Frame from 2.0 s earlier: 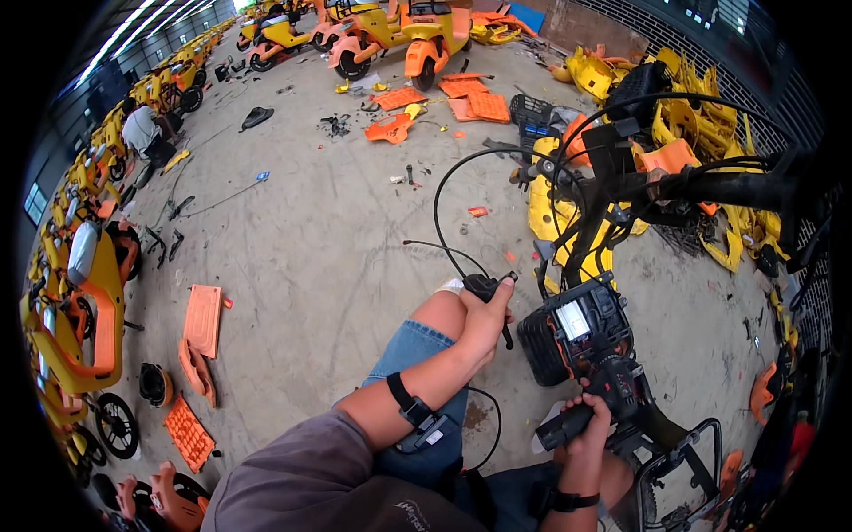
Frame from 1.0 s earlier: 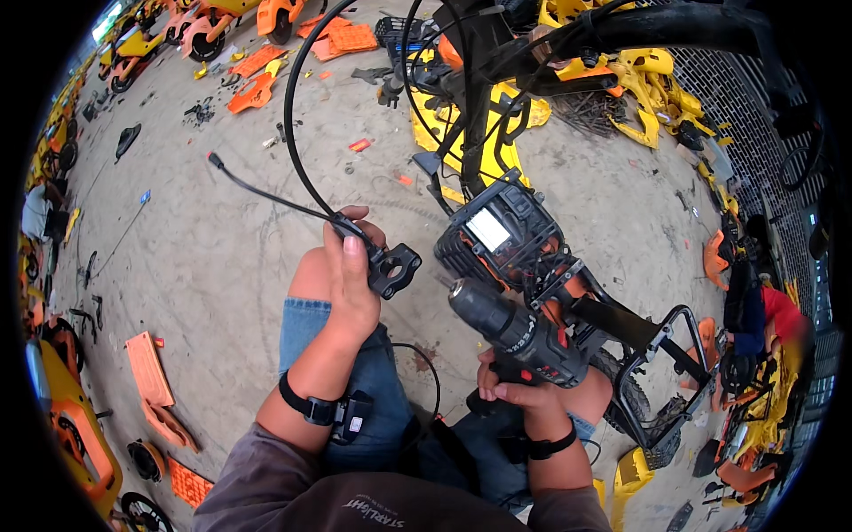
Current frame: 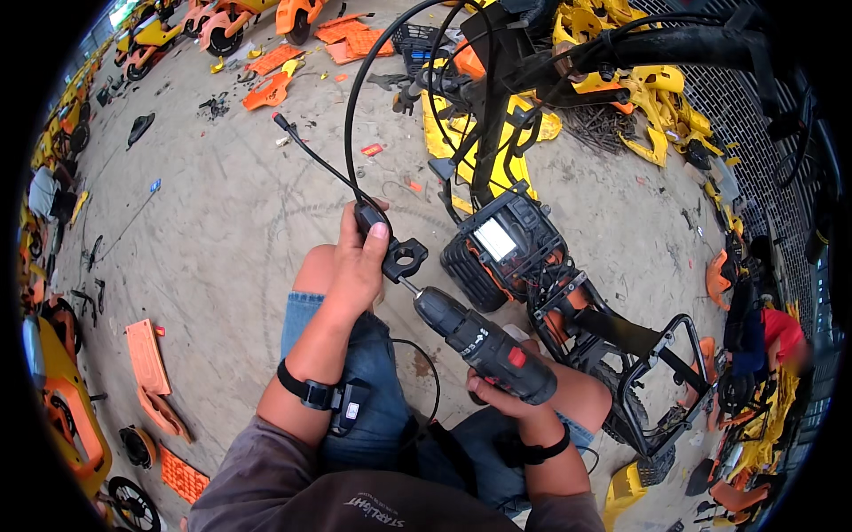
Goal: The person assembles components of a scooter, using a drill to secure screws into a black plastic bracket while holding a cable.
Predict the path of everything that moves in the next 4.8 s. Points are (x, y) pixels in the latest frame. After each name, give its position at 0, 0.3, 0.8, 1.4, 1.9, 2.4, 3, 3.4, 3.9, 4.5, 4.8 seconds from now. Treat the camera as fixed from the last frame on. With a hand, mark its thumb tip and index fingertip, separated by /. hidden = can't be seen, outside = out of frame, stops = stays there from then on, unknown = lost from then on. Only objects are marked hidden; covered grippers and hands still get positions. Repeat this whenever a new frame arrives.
black cordless drill: (489, 350) (468, 368) (465, 369) (446, 379) (472, 375) (483, 376) (520, 331) (512, 323) (484, 336) (465, 334) (465, 330)
black brake lever with clamp bracket and cable: (391, 249) (388, 265) (390, 267) (391, 272) (400, 273) (391, 279) (374, 264) (360, 250) (367, 252) (374, 257) (377, 256)
left hand: (381, 223)/(382, 212) (395, 240)/(388, 233) (404, 234)/(384, 248) (406, 240)/(390, 252) (410, 243)/(390, 253) (398, 242)/(389, 256) (339, 224)/(382, 244) (326, 219)/(373, 230) (349, 222)/(396, 233) (367, 225)/(415, 237) (362, 225)/(413, 237)
right hand: (474, 385)/(474, 365) (487, 382)/(485, 348) (470, 400)/(459, 363) (473, 390)/(470, 363) (515, 370)/(503, 346) (521, 371)/(513, 348) (499, 369)/(503, 348) (491, 362)/(496, 338) (470, 371)/(476, 349) (456, 370)/(462, 345) (452, 365)/(455, 343)

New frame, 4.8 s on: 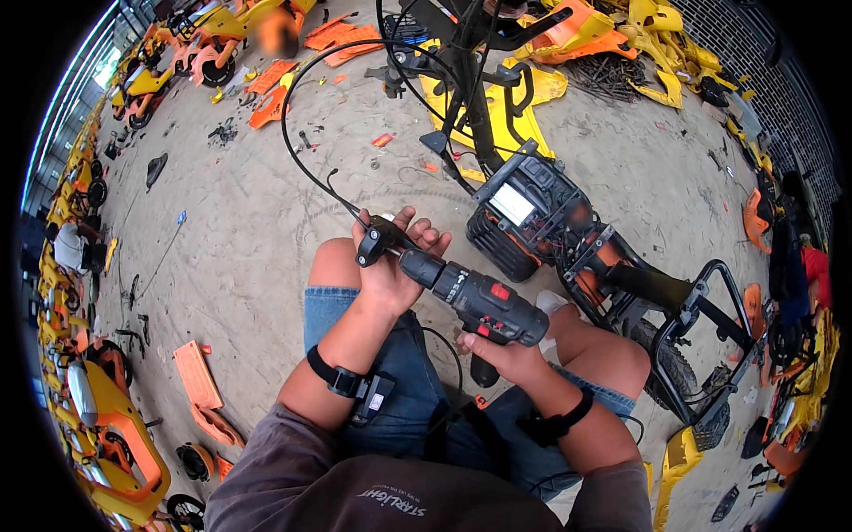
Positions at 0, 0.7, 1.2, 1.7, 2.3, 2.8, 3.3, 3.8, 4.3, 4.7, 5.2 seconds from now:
black cordless drill: (479, 299) (465, 320) (428, 330) (489, 316) (510, 311) (509, 319) (510, 319) (495, 335) (493, 333) (502, 314) (486, 325)
black brake lever with clamp bracket and cable: (378, 238) (387, 238) (366, 239) (384, 252) (393, 244) (398, 247) (400, 245) (386, 254) (394, 249) (378, 253) (376, 252)
left hand: (359, 211)/(411, 213) (364, 213)/(414, 214) (340, 213)/(390, 212) (347, 217)/(380, 229) (365, 206)/(386, 229) (389, 205)/(385, 232) (395, 208)/(389, 225) (381, 210)/(380, 234) (384, 206)/(380, 233) (366, 211)/(368, 233) (366, 214)/(370, 237)
right hand: (469, 338)/(471, 314) (474, 349)/(476, 305) (441, 363)/(443, 309) (487, 355)/(482, 327) (499, 351)/(492, 327) (522, 329)/(514, 303) (523, 323)/(519, 294) (514, 346)/(508, 321) (508, 349)/(509, 311) (492, 353)/(492, 323) (490, 354)/(489, 312)

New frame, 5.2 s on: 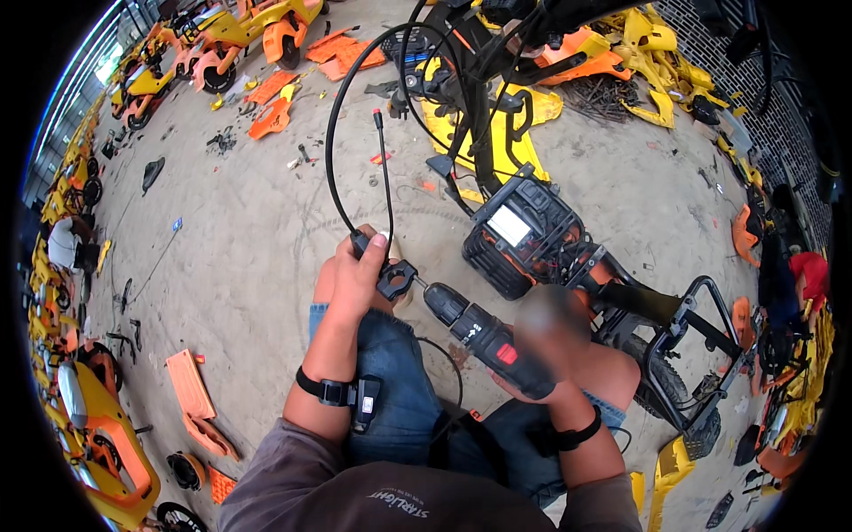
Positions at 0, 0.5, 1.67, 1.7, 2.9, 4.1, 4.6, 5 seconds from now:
black cordless drill: (490, 342) (498, 338) (505, 320) (505, 323) (485, 350) (533, 306) (529, 299) (530, 296)
black brake lever with clamp bracket and cable: (387, 271) (389, 271) (392, 267) (392, 268) (384, 277) (417, 274) (419, 270) (410, 263)
left hand: (380, 234)/(382, 257) (379, 234)/(381, 254) (377, 234)/(376, 253) (377, 234)/(376, 253) (374, 240)/(371, 261) (411, 241)/(403, 258) (415, 239)/(403, 255) (393, 230)/(389, 248)
right hand: (493, 368)/(493, 330) (489, 380)/(480, 341) (499, 368)/(479, 328) (498, 368)/(479, 329) (492, 380)/(490, 333) (561, 344)/(516, 325) (566, 320)/(518, 322) (563, 319)/(519, 317)

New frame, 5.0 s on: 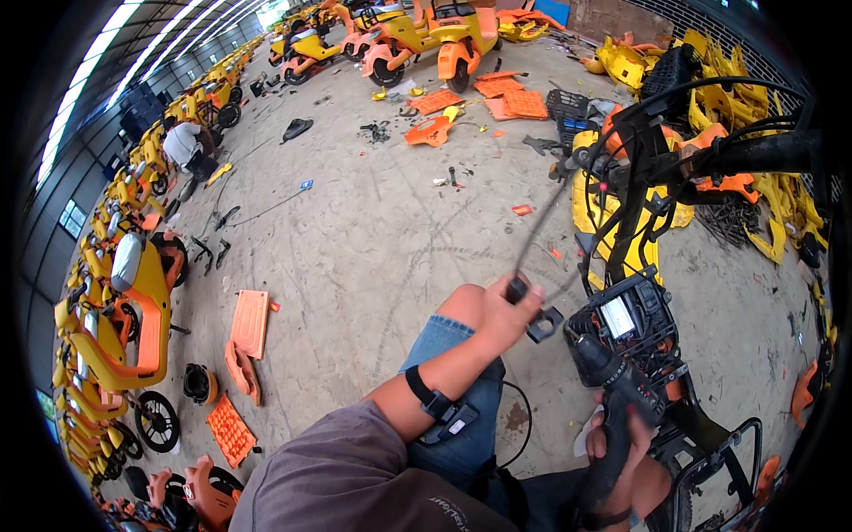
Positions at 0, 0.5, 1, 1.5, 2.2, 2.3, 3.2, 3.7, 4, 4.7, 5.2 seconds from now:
black cordless drill: (620, 382) (615, 395) (576, 409) (572, 415) (588, 403) (588, 400) (596, 399) (585, 394) stops
black brake lever with clamp bracket and cable: (538, 317) (519, 309) (515, 308) (521, 315) (534, 316) (534, 316) (538, 306) (527, 299) stops
left hand: (537, 283)/(525, 296) (511, 268)/(518, 293) (510, 269)/(512, 295) (520, 274)/(516, 298) (540, 287)/(525, 297) (541, 286)/(526, 295) (539, 274)/(530, 285) (524, 262)/(522, 282) (524, 264)/(520, 284) (522, 267)/(514, 283) (521, 267)/(513, 283)
right hand: (638, 411)/(603, 398) (592, 443)/(600, 398) (555, 439)/(557, 407) (559, 443)/(569, 413) (569, 437)/(575, 401) (571, 435)/(576, 399) (576, 432)/(582, 396) (571, 432)/(571, 401) stops

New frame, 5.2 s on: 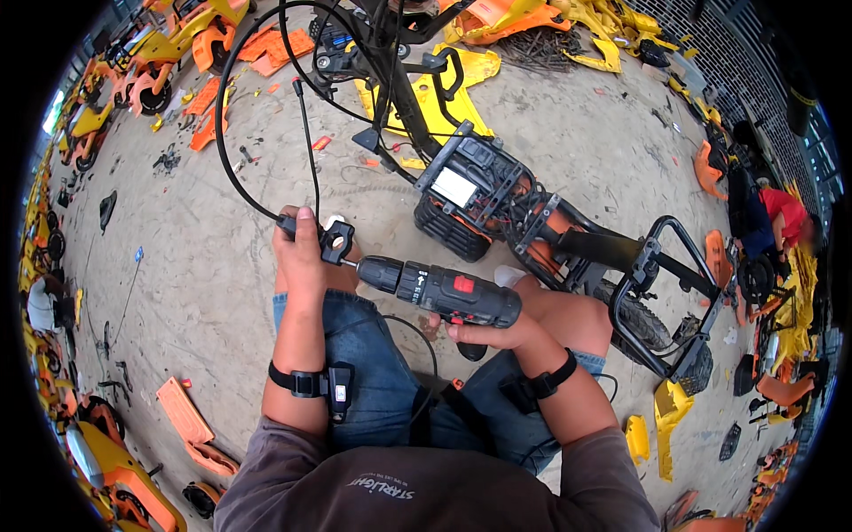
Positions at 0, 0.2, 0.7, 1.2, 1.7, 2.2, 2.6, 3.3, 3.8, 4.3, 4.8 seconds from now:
black cordless drill: (445, 293) (447, 295) (421, 335) (426, 320) (487, 303) (498, 267) (457, 293) (456, 322) (453, 328) (448, 329) (442, 302)
black brake lever with clamp bracket and cable: (328, 238) (326, 240) (326, 250) (343, 247) (300, 236) (349, 238) (327, 244) (332, 250) stops
left hand: (303, 207)/(308, 226) (303, 208)/(309, 226) (308, 215)/(309, 231) (340, 211)/(327, 230) (264, 212)/(287, 221) (311, 204)/(338, 224) (294, 208)/(320, 226) (307, 210)/(324, 232) (318, 214)/(326, 239) (316, 217)/(322, 237) (327, 226)/(312, 241)
right hand: (451, 333)/(433, 296) (453, 338)/(433, 302) (456, 324)/(429, 299) (480, 308)/(439, 295) (492, 311)/(484, 284) (507, 327)/(486, 274) (461, 336)/(450, 295) (450, 360)/(451, 318) (452, 366)/(447, 323) (446, 371)/(436, 310) (471, 324)/(431, 321)

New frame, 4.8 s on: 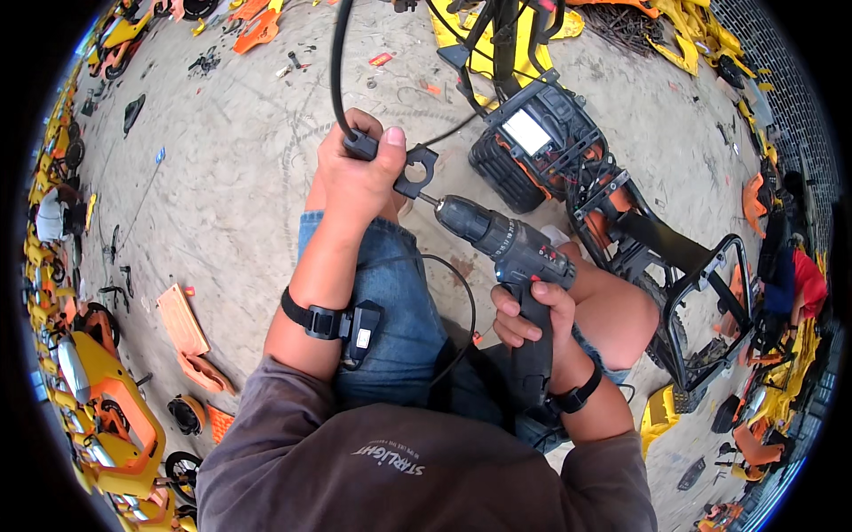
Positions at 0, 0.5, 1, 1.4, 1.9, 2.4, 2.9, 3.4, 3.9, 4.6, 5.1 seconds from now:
black cordless drill: (515, 253) (504, 264) (536, 266) (525, 266) (512, 245) (524, 247) (533, 255) (531, 250) (545, 250) (546, 251) (540, 261)
black brake lever with clamp bracket and cable: (402, 165) (407, 178) (406, 168) (389, 165) (369, 157) (395, 161) (416, 164) (410, 162) (385, 169) (405, 168) (399, 171)
left hand: (402, 134)/(378, 148) (405, 154)/(380, 149) (393, 124)/(390, 144) (370, 123)/(372, 138) (350, 116)/(354, 135) (379, 121)/(381, 143) (406, 127)/(396, 145) (400, 124)/(395, 140) (347, 125)/(378, 144) (375, 122)/(386, 140) (382, 123)/(381, 150)
right hand: (544, 285)/(496, 271) (538, 285)/(478, 270) (541, 317)/(510, 268) (519, 317)/(496, 267) (516, 290)/(488, 256) (526, 282)/(505, 250) (535, 305)/(510, 277) (536, 301)/(507, 264) (548, 304)/(513, 258) (543, 303)/(510, 258) (526, 306)/(520, 247)

